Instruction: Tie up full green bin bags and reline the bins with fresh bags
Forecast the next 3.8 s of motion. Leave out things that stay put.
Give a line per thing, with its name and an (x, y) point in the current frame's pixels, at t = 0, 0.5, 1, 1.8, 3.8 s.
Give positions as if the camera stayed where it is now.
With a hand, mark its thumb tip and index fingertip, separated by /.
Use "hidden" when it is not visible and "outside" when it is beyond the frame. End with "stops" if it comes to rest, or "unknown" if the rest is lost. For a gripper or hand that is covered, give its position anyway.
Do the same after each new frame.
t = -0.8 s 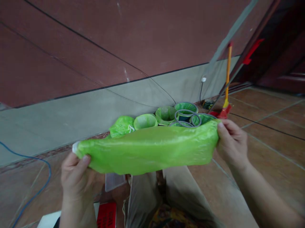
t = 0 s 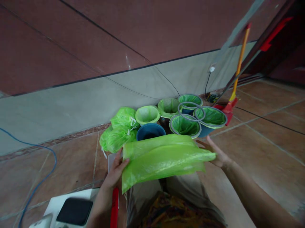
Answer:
green plastic bin bag: (163, 158) (140, 138) (148, 135) (153, 139) (151, 138)
left hand: (130, 158)/(123, 149) (120, 142)/(109, 130) (140, 134)/(142, 126) (141, 135)/(142, 133) (136, 141)/(134, 140)
right hand: (203, 138)/(191, 143) (170, 128)/(168, 127) (157, 135)/(157, 135) (161, 135)/(159, 135) (166, 125)/(167, 125)

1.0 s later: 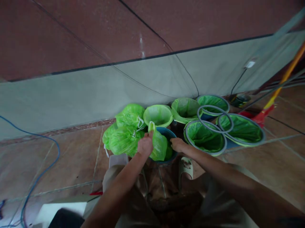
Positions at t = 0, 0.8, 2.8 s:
left hand: (149, 143)/(152, 133) (150, 142)/(151, 138) (143, 148)/(140, 145)
right hand: (170, 145)/(169, 144) (174, 145)/(171, 143) (181, 133)/(181, 132)

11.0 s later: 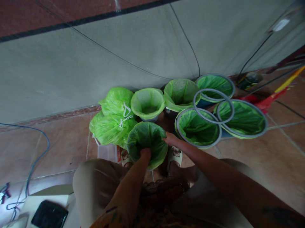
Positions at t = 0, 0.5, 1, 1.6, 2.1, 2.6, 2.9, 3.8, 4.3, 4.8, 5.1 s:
grey plastic bin rim ring: (213, 106) (213, 106) (213, 106) (215, 106) (135, 136) (142, 137) (152, 143) (146, 143) stops
left hand: (153, 152)/(154, 153) (151, 147)/(151, 147) (151, 164)/(153, 162) (150, 165)/(149, 153) (106, 122)/(121, 125) (118, 125)/(120, 123) (132, 130)/(133, 126) (130, 131)/(130, 130) (128, 134)/(128, 134) (128, 136)/(129, 136) (128, 136)/(129, 137)
right hand: (162, 140)/(162, 140) (161, 136)/(160, 136) (162, 154)/(159, 152) (202, 119)/(200, 114) (162, 157)/(155, 152) (172, 135)/(172, 120) (172, 132)/(170, 132) (167, 134)/(167, 134) (164, 135)/(165, 134) stops

